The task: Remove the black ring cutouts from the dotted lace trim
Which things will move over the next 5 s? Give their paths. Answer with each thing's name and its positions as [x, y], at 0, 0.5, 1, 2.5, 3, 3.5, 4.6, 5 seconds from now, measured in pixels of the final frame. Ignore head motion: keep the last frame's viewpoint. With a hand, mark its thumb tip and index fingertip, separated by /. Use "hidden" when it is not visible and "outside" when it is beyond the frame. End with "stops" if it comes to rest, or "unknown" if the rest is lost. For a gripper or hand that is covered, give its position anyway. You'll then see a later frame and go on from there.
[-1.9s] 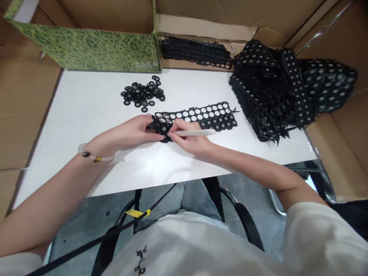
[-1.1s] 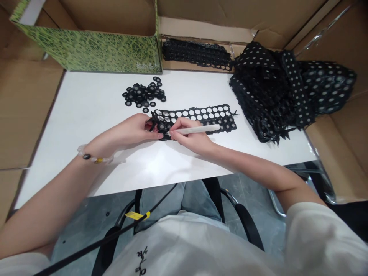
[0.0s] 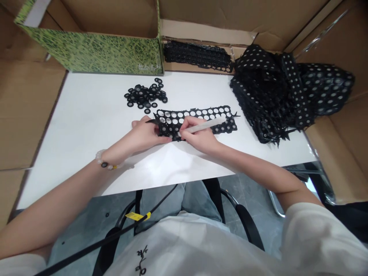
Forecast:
black perforated lace strip: [195, 116] [195, 115] [195, 118] [194, 116] [189, 123] [187, 130] [185, 131] [183, 131]
white craft knife: [204, 126] [203, 125] [196, 128] [202, 127] [215, 121] [213, 124] [212, 126] [209, 129]
left hand: [172, 138]/[161, 139] [171, 135]/[161, 137] [170, 135]/[163, 137] [175, 133]/[172, 128] [176, 118]/[172, 113] [181, 136]/[173, 134] [180, 140]/[172, 138] [181, 138]/[174, 138]
right hand: [181, 133]/[184, 134] [180, 133]/[183, 134] [176, 131]/[178, 134] [181, 130]/[184, 132] [190, 127]/[195, 128] [190, 131]/[193, 133] [189, 133]/[192, 135] [187, 132]/[191, 135]

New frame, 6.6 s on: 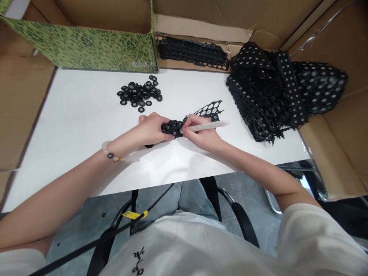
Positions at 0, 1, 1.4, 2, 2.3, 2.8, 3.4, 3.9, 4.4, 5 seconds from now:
white craft knife: [205, 126] [207, 123] [208, 122] [207, 123] [207, 123] [203, 127] [204, 124] [204, 124] [204, 122] [216, 115]
left hand: [173, 137]/[168, 135] [176, 134]/[167, 134] [177, 133]/[168, 133] [176, 132]/[169, 132] [176, 131]/[168, 132] [176, 134]/[169, 134] [174, 131]/[162, 131] [174, 132]/[167, 130] [176, 130]/[171, 128] [175, 126]/[172, 118]
right hand: [184, 130]/[187, 133] [186, 128]/[188, 129] [185, 126]/[189, 128] [183, 127]/[187, 128] [183, 127]/[187, 129] [182, 127]/[185, 130] [184, 127]/[187, 130] [183, 126]/[188, 129] [183, 126]/[187, 128] [190, 111]/[190, 116]

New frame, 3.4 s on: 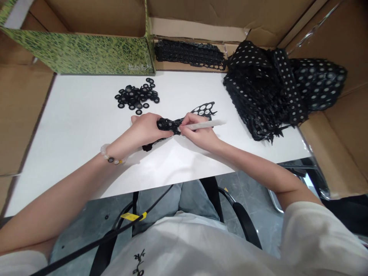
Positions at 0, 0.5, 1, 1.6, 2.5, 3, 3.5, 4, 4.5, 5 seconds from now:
black perforated lace strip: [174, 126] [173, 126] [173, 123] [175, 123] [173, 128] [169, 126] [167, 126] [167, 124] [166, 125] [164, 121]
white craft knife: [201, 125] [201, 124] [202, 123] [212, 116] [204, 125] [232, 111] [204, 132] [201, 131] [197, 129] [200, 124]
left hand: [172, 133]/[160, 132] [172, 134]/[165, 132] [174, 131]/[169, 129] [173, 127]/[170, 120] [176, 142]/[170, 124] [175, 136]/[161, 135] [173, 138]/[159, 136] [174, 135]/[160, 134] [173, 134]/[160, 132] [170, 131]/[160, 131]
right hand: [181, 128]/[185, 131] [181, 127]/[186, 130] [181, 127]/[185, 129] [186, 113]/[187, 117] [188, 131]/[199, 116] [213, 91]/[219, 93] [182, 134]/[180, 131] [181, 133]/[180, 133] [178, 130]/[177, 132] [179, 127]/[182, 128]

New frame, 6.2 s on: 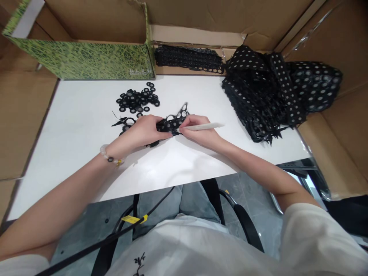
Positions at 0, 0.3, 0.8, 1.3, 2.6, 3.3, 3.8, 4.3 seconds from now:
white craft knife: [201, 126] [199, 127] [196, 129] [210, 114] [203, 127] [210, 120] [207, 123] [203, 128]
right hand: [181, 130]/[182, 131] [179, 131]/[182, 132] [176, 130]/[178, 131] [186, 121]/[190, 121] [182, 131]/[184, 133] [185, 127]/[188, 128] [183, 128]/[187, 129] [182, 130]/[184, 133]

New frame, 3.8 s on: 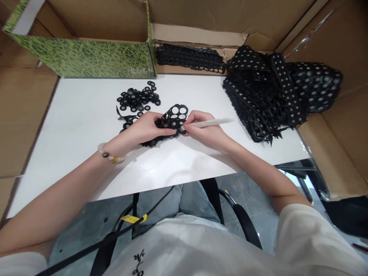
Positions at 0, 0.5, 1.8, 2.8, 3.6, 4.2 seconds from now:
black perforated lace strip: [162, 124] [163, 126] [162, 122] [160, 117] [170, 119] [161, 124]
white craft knife: [209, 123] [204, 128] [212, 121] [206, 123] [197, 111] [197, 111]
left hand: [177, 132]/[169, 131] [177, 132]/[168, 135] [178, 129]/[170, 130] [176, 126]/[168, 121] [180, 130]/[170, 133] [185, 134]/[169, 139]
right hand: [184, 127]/[187, 128] [182, 129]/[185, 132] [185, 122]/[190, 123] [199, 114]/[193, 115] [184, 119]/[188, 123] [179, 132]/[184, 133]

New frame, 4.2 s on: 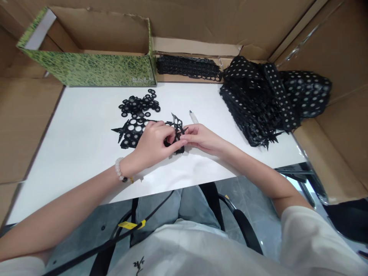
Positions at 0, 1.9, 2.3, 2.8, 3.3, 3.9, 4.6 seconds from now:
black perforated lace strip: [161, 130] [157, 130] [157, 128] [163, 136] [163, 136] [161, 130] [170, 136]
left hand: [184, 139]/[169, 145] [172, 135]/[167, 143] [179, 135]/[170, 141] [152, 109]/[152, 121] [150, 107]/[151, 102] [185, 139]/[170, 146] [161, 124]/[161, 132]

